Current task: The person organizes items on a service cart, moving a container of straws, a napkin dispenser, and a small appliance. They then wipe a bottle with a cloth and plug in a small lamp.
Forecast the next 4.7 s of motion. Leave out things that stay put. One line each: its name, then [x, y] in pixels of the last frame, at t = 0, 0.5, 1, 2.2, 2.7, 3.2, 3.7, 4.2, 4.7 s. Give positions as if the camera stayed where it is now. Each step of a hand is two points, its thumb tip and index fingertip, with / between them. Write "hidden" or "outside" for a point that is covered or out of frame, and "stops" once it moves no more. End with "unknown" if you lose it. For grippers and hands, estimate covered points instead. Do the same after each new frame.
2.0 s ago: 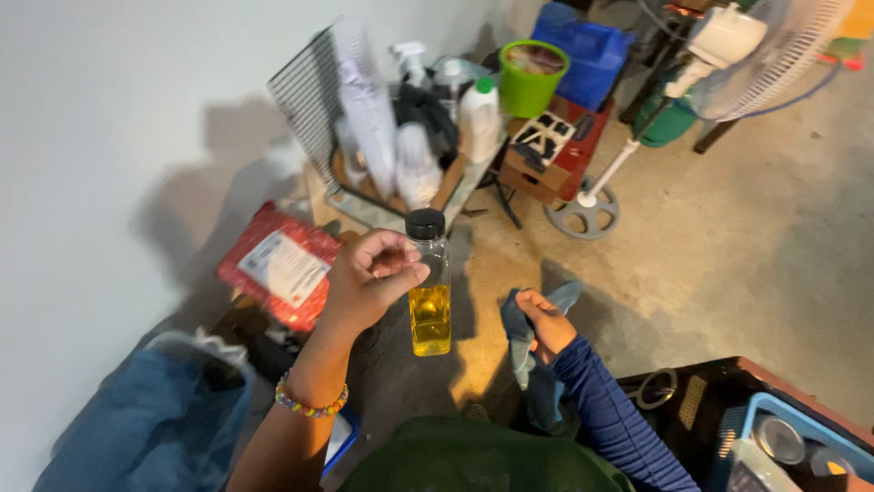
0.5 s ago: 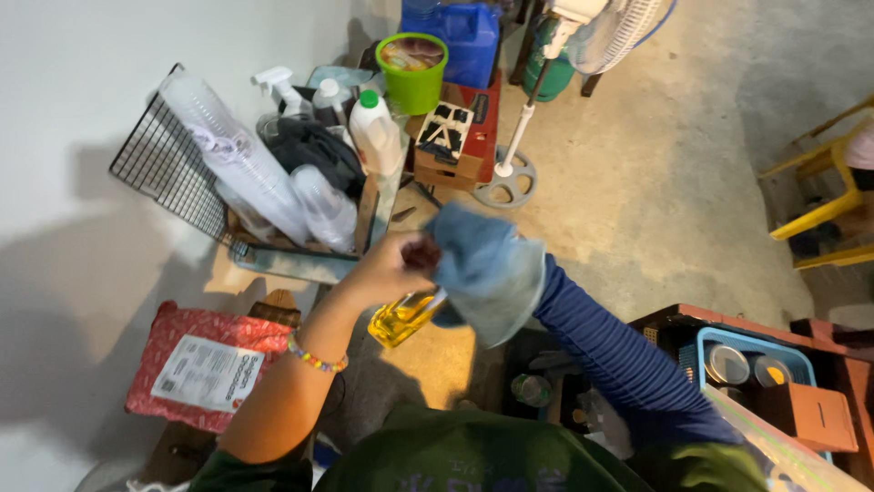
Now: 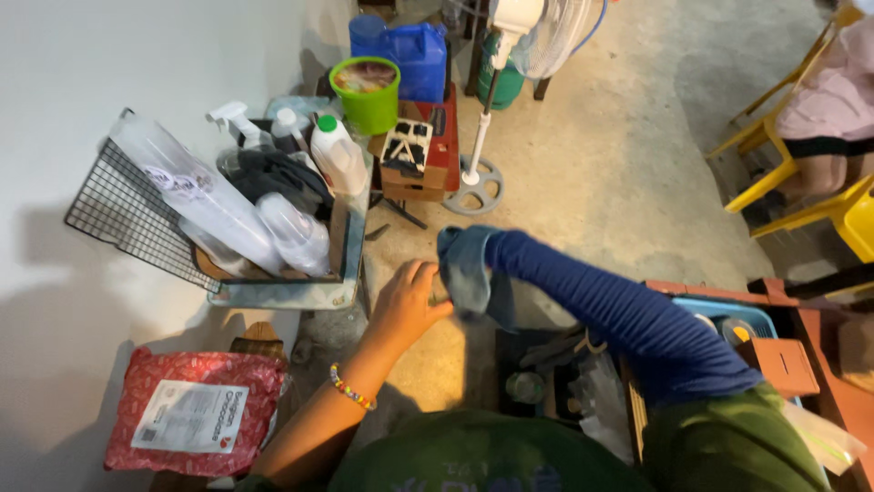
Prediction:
clear bottle of yellow liquid with black cap: [437, 284] [443, 273] [432, 331] [445, 344] [457, 299] [450, 305] [464, 288] [453, 271] [441, 289]
blue cloth: [471, 273] [542, 289] [460, 263] [494, 335] [483, 327] [495, 320] [487, 305] [498, 296] [521, 262]
left hand: [451, 302]/[436, 266] [451, 290]/[430, 259] [457, 313]/[444, 282] [470, 322]/[461, 297] [465, 314]/[452, 279] [460, 322]/[452, 282] [474, 307]/[458, 267] [453, 292]/[436, 251] [447, 289]/[423, 257]
right hand: [453, 262]/[444, 254] [516, 257]/[521, 257] [470, 304]/[475, 275] [480, 278]/[480, 276] [471, 263]/[471, 259] [498, 256]/[492, 266] [509, 297]/[479, 242] [501, 282]/[503, 267] [555, 256]/[528, 238]

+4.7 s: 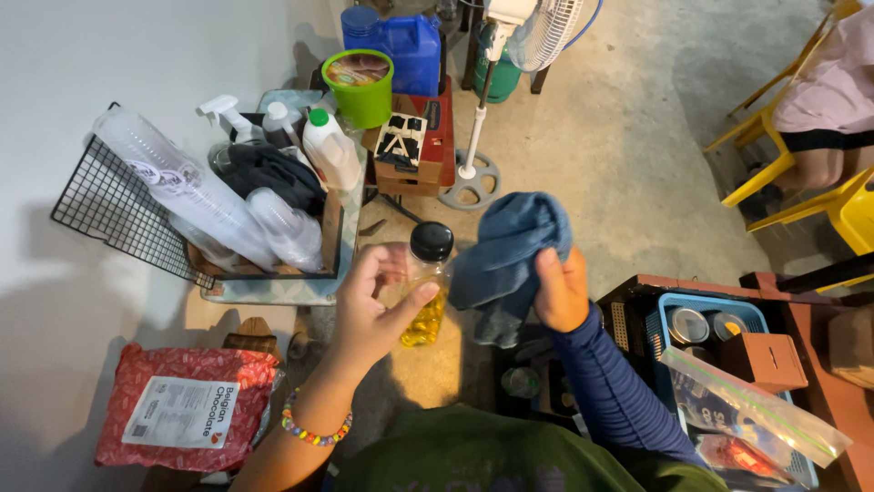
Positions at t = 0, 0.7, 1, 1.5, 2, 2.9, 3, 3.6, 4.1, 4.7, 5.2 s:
clear bottle of yellow liquid with black cap: [426, 287] [426, 294] [416, 296] [436, 321] [419, 345] [414, 354] [416, 350] [443, 307] [449, 313] [409, 259] [429, 291]
blue cloth: [508, 260] [471, 268] [451, 270] [487, 274] [465, 304] [451, 292] [462, 308] [469, 309] [480, 287] [446, 286] [466, 243]
left hand: [432, 286]/[408, 254] [435, 291]/[404, 257] [427, 293]/[395, 257] [434, 320]/[428, 278] [446, 327]/[430, 288] [444, 334]/[437, 307] [446, 331]/[430, 301] [457, 312]/[434, 278] [449, 286]/[448, 262] [400, 257]/[392, 224] [407, 282]/[423, 242]
right hand: [542, 254]/[517, 235] [458, 286]/[460, 249] [448, 289]/[441, 275] [497, 268]/[475, 257] [452, 304]/[455, 273] [451, 303]/[441, 282] [449, 297]/[438, 279] [504, 234]/[457, 243] [514, 228]/[469, 231] [447, 283]/[440, 254] [467, 245]/[453, 208]

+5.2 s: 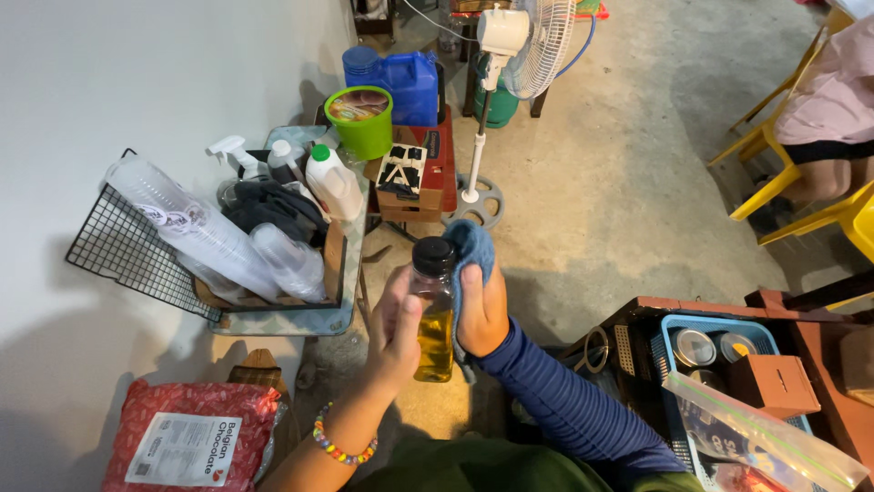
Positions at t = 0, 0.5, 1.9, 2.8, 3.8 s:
clear bottle of yellow liquid with black cap: [433, 310] [395, 281] [412, 298] [381, 297] [414, 305]
blue cloth: [470, 267] [436, 323] [448, 298] [423, 318] [450, 302]
left hand: [412, 299]/[429, 264] [348, 263]/[387, 235] [395, 282]/[408, 246] [341, 271]/[364, 255] [376, 269]/[413, 242]
right hand: [470, 268]/[459, 234] [434, 308]/[428, 282] [437, 295]/[441, 276] [418, 316]/[417, 293] [444, 289]/[434, 267]

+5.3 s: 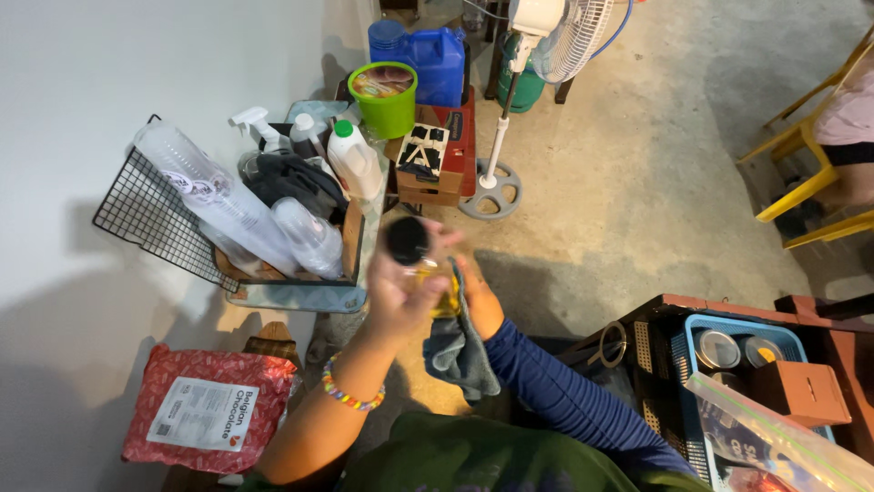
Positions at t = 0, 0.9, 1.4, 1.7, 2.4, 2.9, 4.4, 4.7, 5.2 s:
clear bottle of yellow liquid with black cap: [423, 269] [350, 268] [368, 276] [431, 303] [425, 382] [447, 360] [350, 321] [361, 286] [380, 224]
blue cloth: [457, 348] [498, 311] [451, 359] [467, 376] [475, 343] [465, 328] [505, 318] [497, 317] [433, 277]
left hand: [442, 280]/[428, 233] [301, 251]/[336, 221] [348, 274]/[376, 230] [452, 325]/[433, 275] [464, 390]/[471, 361] [471, 360]/[460, 323] [364, 315]/[335, 322] [384, 316]/[342, 313] [431, 283]/[428, 286]
right hand: [457, 258]/[435, 258] [533, 268]/[495, 260] [454, 328]/[437, 324] [456, 332]/[445, 335] [473, 364]/[474, 335] [459, 317]/[457, 304] [482, 298]/[490, 296] [478, 297]/[480, 285] [454, 286]/[449, 285]

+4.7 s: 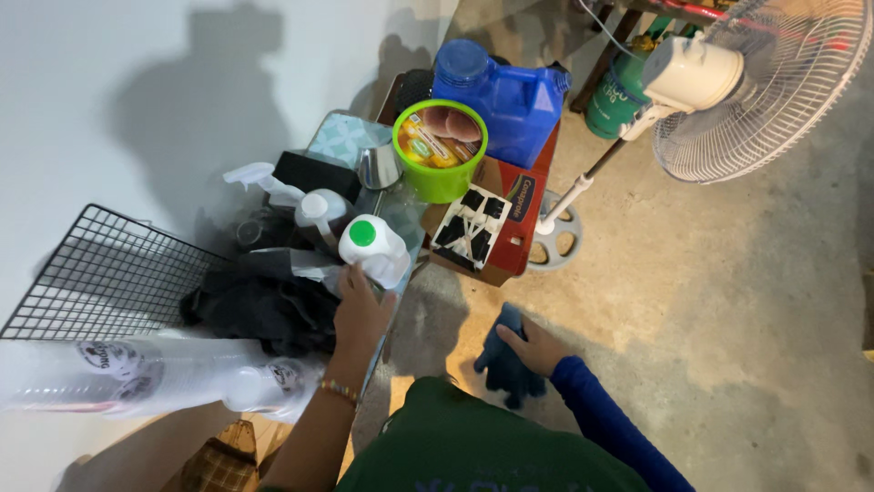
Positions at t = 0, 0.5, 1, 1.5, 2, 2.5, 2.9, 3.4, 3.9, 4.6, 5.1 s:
clear bottle of yellow liquid with black cap: [389, 247] [442, 198] [510, 136] [510, 136] hidden hidden hidden hidden hidden hidden hidden
blue cloth: [508, 358] [466, 287] [423, 300] [358, 239] [358, 239] hidden hidden hidden hidden hidden hidden
left hand: [394, 292]/[355, 265] [458, 296]/[456, 290] [405, 264]/[418, 263] [328, 228]/[288, 207] [567, 335]/[580, 287] outside outside outside outside outside outside
right hand: [501, 330]/[512, 313] [481, 312]/[477, 304] [472, 272]/[467, 263] [474, 274]/[478, 263] [597, 450]/[603, 431] outside outside outside outside outside outside

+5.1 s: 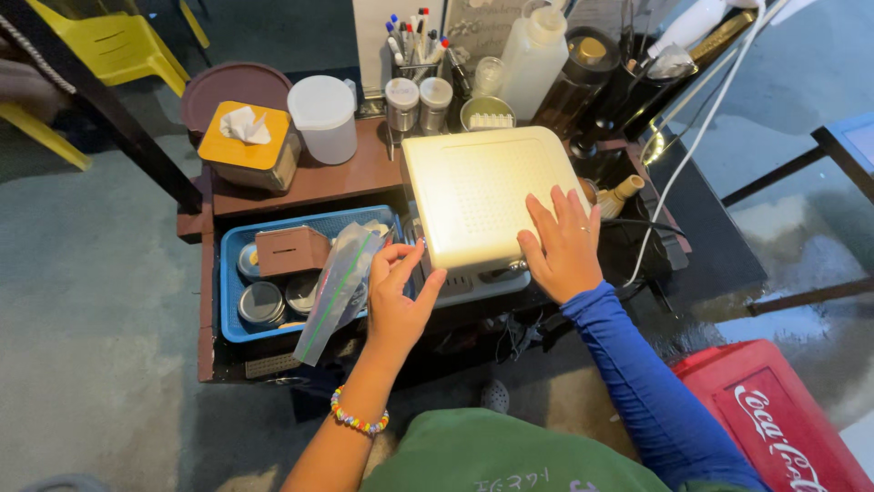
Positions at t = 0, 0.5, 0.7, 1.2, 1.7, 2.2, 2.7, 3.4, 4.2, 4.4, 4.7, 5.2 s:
cream espresso machine: [494, 201] [494, 201] [494, 201] [507, 191] [537, 241] [552, 274] [560, 286] [552, 294] [755, 405] outside outside outside
left hand: [443, 274]/[423, 241] [421, 285]/[393, 266] [420, 284]/[398, 262] [433, 208]/[437, 198] [455, 257]/[442, 236] [474, 308]/[418, 259] [499, 206]/[487, 190] [486, 210]/[487, 218] [606, 343]/[616, 308] [698, 381]/[694, 331] [817, 389]/[795, 322] [826, 301]/[798, 255]
right hand: [524, 236]/[533, 201] [578, 213]/[580, 190] [620, 197]/[603, 192] [581, 194]/[570, 195] [602, 239]/[586, 235] [616, 249]/[601, 242] [609, 252]/[594, 240] [534, 342]/[516, 329] [726, 457]/[683, 411] [856, 489]/[787, 443] outside outside/[870, 309]

